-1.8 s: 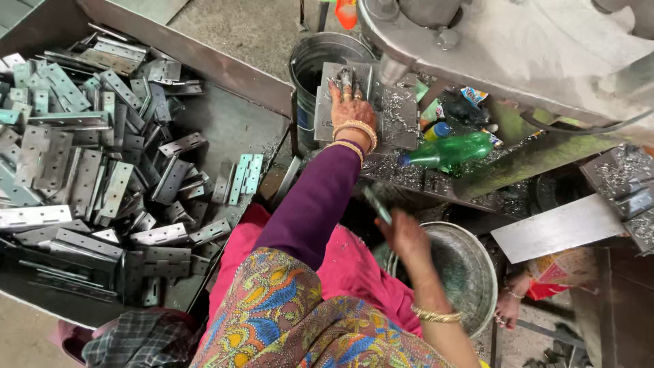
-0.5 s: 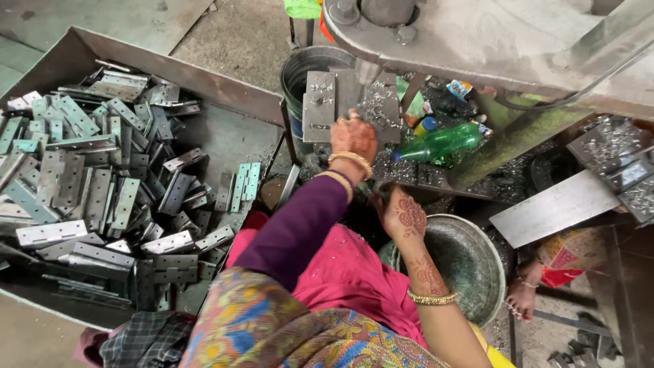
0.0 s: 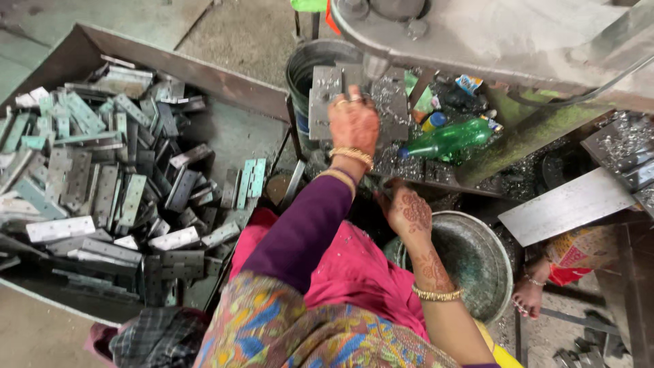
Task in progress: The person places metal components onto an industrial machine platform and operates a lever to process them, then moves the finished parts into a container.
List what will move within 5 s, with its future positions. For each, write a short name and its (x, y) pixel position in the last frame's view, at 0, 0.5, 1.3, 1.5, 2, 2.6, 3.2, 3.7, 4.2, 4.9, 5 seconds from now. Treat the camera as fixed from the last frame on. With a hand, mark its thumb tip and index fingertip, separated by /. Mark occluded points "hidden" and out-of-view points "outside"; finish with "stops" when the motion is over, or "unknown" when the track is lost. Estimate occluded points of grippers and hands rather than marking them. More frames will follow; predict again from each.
metal crank lever: (376, 189) (371, 193) (381, 193) (372, 204) (374, 199) (367, 200) (377, 197) (385, 201) (377, 192) (375, 195) (382, 189)
steel butt hinge: (358, 100) (349, 116) (356, 109) (357, 100) (353, 92) hidden hidden hidden hidden hidden hidden
steel butt hinge: (237, 186) (237, 186) (237, 186) (237, 186) (237, 186) (240, 187) (295, 153) (368, 126) (350, 111) (352, 97) (355, 95)
left hand: (363, 111)/(355, 102) (355, 139)/(348, 134) (354, 134)/(350, 124) (356, 127)/(353, 119) (355, 123)/(350, 116) (278, 180)/(256, 171) (283, 163)/(278, 144) (361, 139)/(358, 122) (357, 130)/(352, 125) (358, 128)/(355, 125) (357, 120)/(353, 119)
right hand: (377, 195)/(391, 186) (372, 204)/(389, 199) (380, 211)/(397, 212) (379, 220)/(393, 220) (383, 223)/(399, 223) (379, 227)/(392, 225) (382, 214)/(395, 199) (397, 190)/(396, 187) (381, 206)/(396, 199) (383, 218)/(398, 215) (390, 212)/(404, 209)

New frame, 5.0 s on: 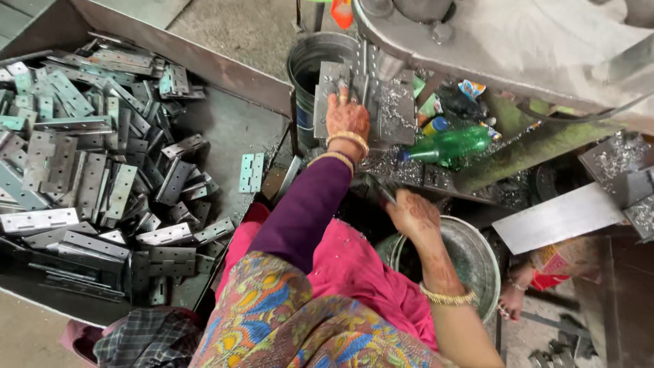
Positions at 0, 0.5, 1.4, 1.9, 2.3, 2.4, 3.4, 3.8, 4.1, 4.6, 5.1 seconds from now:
metal crank lever: (378, 187) (371, 197) (382, 193) (377, 196) (376, 186) (385, 189) (364, 191) (368, 193) (362, 199) (377, 163) (377, 163)
steel butt hinge: (364, 90) (362, 83) (360, 122) (372, 103) (367, 91) (370, 96) (353, 70) hidden hidden hidden hidden
steel butt hinge: (183, 146) (183, 146) (183, 146) (183, 146) (183, 146) (183, 146) (183, 146) (183, 146) (178, 138) (286, 166) (319, 210)
left hand: (360, 116)/(355, 114) (360, 109)/(356, 99) (366, 147)/(358, 138) (368, 130)/(359, 126) (367, 120)/(363, 114) (365, 123)/(361, 116) (362, 110)/(354, 97) (252, 154)/(245, 144) (209, 147)/(203, 137) (302, 167)/(299, 149) (312, 187)/(312, 172)
right hand: (385, 210)/(398, 208) (377, 221)/(391, 219) (379, 196)/(394, 191) (382, 221)/(395, 221) (385, 206)/(399, 207) (386, 206)/(400, 206) (376, 217)/(389, 215) (384, 225)/(398, 226) (382, 231)/(394, 230) (322, 204)/(336, 182) (329, 208)/(332, 179)

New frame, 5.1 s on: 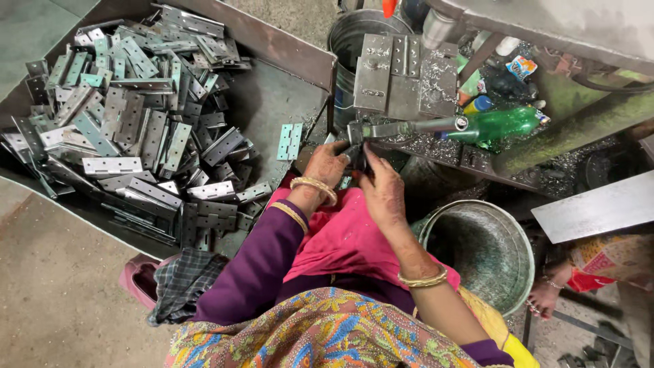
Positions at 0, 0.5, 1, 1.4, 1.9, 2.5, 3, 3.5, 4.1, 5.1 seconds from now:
metal crank lever: (411, 127) (422, 152) (429, 169) (426, 165) (424, 164) (439, 173) (455, 173) (447, 170) (423, 184) (418, 174)
steel butt hinge: (354, 155) (426, 82) (450, 54) (460, 51) (455, 51) (404, 74) (420, 79) (385, 88) (383, 79) (442, 64)
left hand: (345, 155)/(345, 141) (385, 99)/(387, 86) (405, 119)/(403, 106) (412, 118)/(406, 105) (408, 115)/(404, 104) (443, 138)/(437, 127) (457, 124)/(459, 102) (440, 129)/(437, 125) (410, 120)/(403, 114) (405, 96)/(400, 93)
right hand: (360, 176)/(366, 147) (421, 117)/(433, 110) (431, 182)/(435, 183) (424, 181)/(437, 177) (424, 174)/(439, 172) (451, 185)/(462, 178) (495, 194)/(514, 190) (456, 184)/(475, 174) (431, 206)/(444, 207) (417, 195)/(430, 195)

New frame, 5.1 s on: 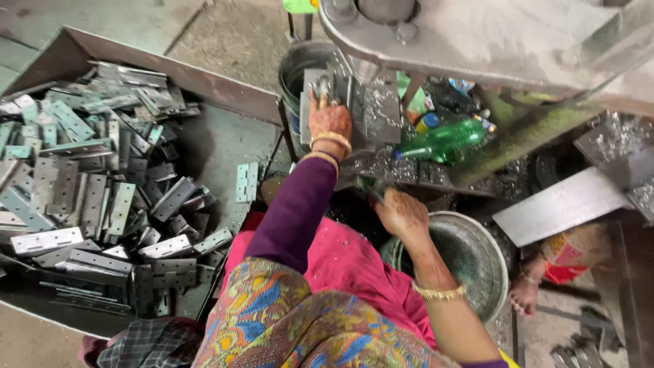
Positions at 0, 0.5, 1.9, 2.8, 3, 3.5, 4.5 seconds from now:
steel butt hinge: (347, 94) (345, 74) (344, 100) (346, 97) (344, 87) (339, 75) hidden
steel butt hinge: (246, 182) (246, 182) (246, 182) (246, 182) (246, 182) (246, 182) (262, 148)
left hand: (344, 117)/(340, 114) (344, 102)/(340, 94) (344, 124)/(343, 113) (345, 121)/(339, 118) (343, 111)/(342, 99) (342, 113)/(336, 107) (257, 157)/(256, 145)
right hand: (375, 210)/(388, 208) (371, 216)/(384, 206) (367, 216)/(381, 218) (375, 209)/(389, 208) (371, 212)/(384, 211) (365, 221)/(379, 223) (376, 215)/(388, 215)

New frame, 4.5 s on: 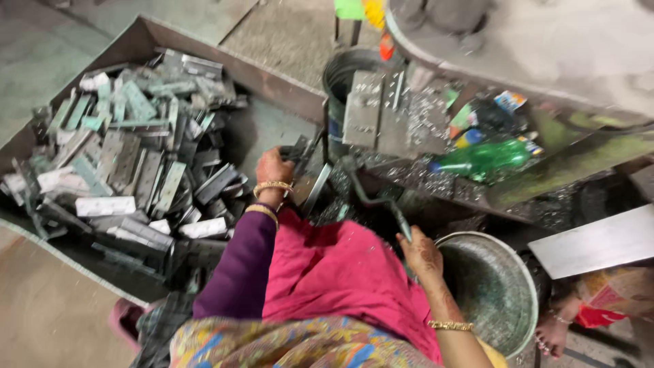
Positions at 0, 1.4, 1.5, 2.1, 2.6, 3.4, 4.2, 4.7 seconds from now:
steel butt hinge: (296, 155) (377, 125) (380, 115) (384, 106) (382, 98) (380, 143) (376, 121) (377, 100)
left hand: (289, 164)/(289, 152) (376, 144)/(374, 143) (378, 137)/(375, 131) (372, 133)/(370, 126) (373, 125)/(370, 121) (376, 161)/(374, 151) (377, 142)/(374, 139) (375, 129)/(369, 132)
right hand: (398, 233)/(410, 234) (394, 226)/(409, 229) (392, 230)/(407, 232) (389, 241)/(403, 242) (392, 224)/(409, 217) (392, 207)/(409, 206) (393, 225)/(410, 230) (394, 225)/(411, 228)

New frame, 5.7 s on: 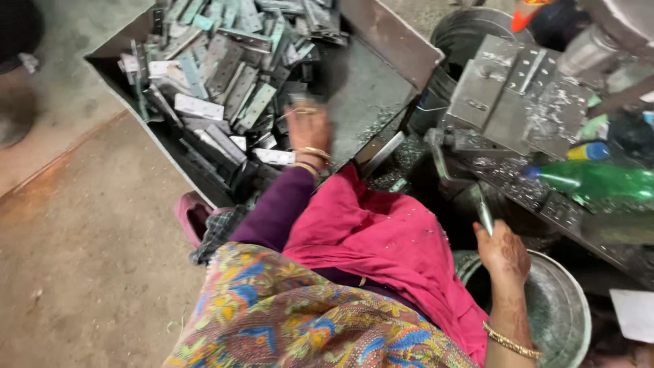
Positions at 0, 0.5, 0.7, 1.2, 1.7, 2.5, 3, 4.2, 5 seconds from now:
metal crank lever: (476, 190) (468, 208) (468, 206) (486, 194) (476, 200) (478, 193) (487, 194) (546, 191) (477, 204)
steel butt hinge: (305, 106) (427, 76) (517, 104) (530, 96) (539, 86) (548, 76) (560, 64) (532, 113) (530, 99)
left hand: (326, 122)/(322, 107) (403, 95)/(407, 80) (495, 127)/(500, 108) (505, 119)/(499, 113) (503, 122)/(501, 114) (513, 109)/(509, 103) (515, 101)/(510, 96) (519, 145)/(514, 135) (514, 122)/(506, 115)
right hand: (473, 225)/(488, 232) (461, 229)/(472, 236) (464, 228)/(477, 232) (484, 215)/(502, 218) (475, 222)/(494, 225) (473, 225)/(489, 231) (478, 222)/(494, 225) (538, 190)/(562, 192) (482, 225)/(497, 231)

